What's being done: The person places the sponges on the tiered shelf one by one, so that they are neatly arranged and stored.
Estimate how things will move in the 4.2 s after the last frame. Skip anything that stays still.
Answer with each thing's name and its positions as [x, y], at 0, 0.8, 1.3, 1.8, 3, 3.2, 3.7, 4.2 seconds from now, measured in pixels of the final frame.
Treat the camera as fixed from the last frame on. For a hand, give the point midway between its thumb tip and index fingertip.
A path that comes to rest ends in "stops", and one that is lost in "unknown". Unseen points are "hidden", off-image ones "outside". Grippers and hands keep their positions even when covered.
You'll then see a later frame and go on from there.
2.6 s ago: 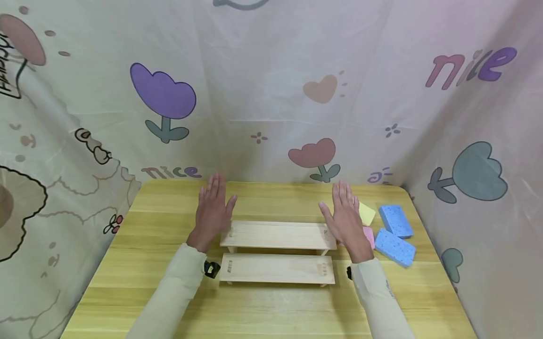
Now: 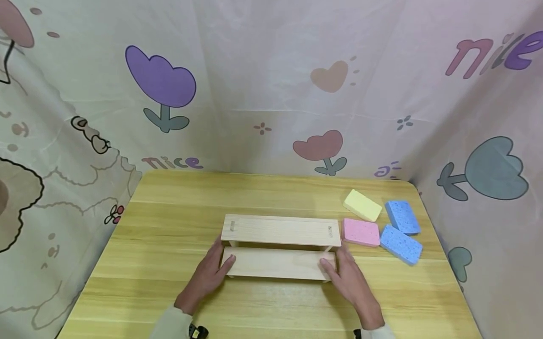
two-tier wooden shelf: [280, 250] [280, 248] [280, 247] [280, 238] [280, 217] [280, 213] [280, 205] [280, 198]
left hand: [222, 247] [224, 250] [226, 249] [228, 239] [232, 218] [233, 214] [233, 207] [234, 200]
right hand: [324, 256] [317, 256] [317, 255] [316, 245] [314, 223] [315, 217] [312, 209] [313, 202]

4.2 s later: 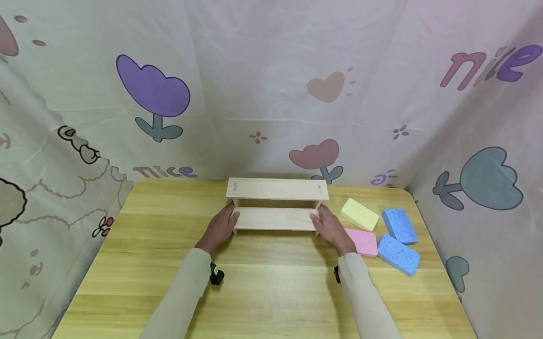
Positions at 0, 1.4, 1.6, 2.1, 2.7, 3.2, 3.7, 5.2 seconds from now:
right hand: [309, 210] [309, 202] [310, 202] [318, 206] [334, 216] [358, 230] [383, 240] [408, 264]

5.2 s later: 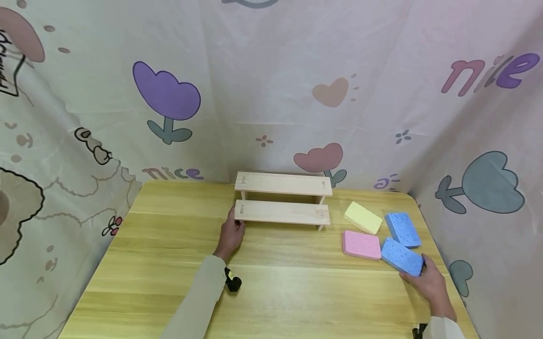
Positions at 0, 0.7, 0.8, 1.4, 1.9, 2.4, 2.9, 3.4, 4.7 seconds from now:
blue sponge: [402, 256] [403, 258] [404, 258] [406, 257] [408, 252] [399, 235] [378, 219] [358, 199] [285, 174]
right hand: [412, 266] [410, 266] [411, 266] [413, 265] [418, 259] [407, 244] [385, 225] [367, 204] [293, 177]

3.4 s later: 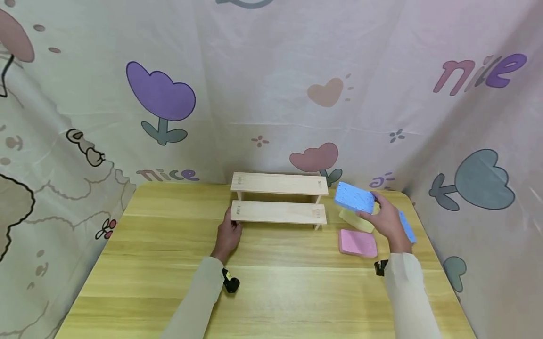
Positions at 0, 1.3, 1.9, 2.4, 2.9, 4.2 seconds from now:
blue sponge: [355, 198] [284, 174] [265, 175] [260, 178] stops
right hand: [362, 203] [290, 177] [269, 176] [262, 177] stops

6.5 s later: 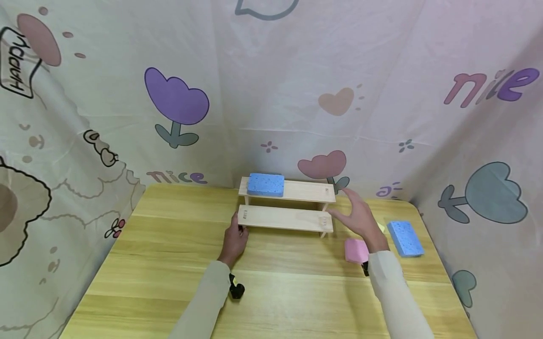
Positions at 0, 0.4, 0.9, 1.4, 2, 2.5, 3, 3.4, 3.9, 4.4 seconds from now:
right hand: [333, 200] [357, 209] [382, 220] [398, 233] [405, 245] [406, 248] [408, 252] [409, 252] stops

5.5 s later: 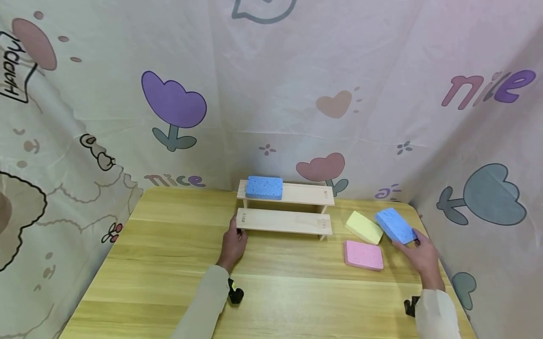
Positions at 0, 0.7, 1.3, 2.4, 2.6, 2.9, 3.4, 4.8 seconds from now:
blue sponge: [396, 226] [376, 213] [359, 200] [319, 189] [314, 188] [308, 189] [302, 190] [301, 189]
right hand: [404, 237] [384, 222] [368, 207] [329, 192] [322, 190] [317, 191] [310, 191] [308, 190]

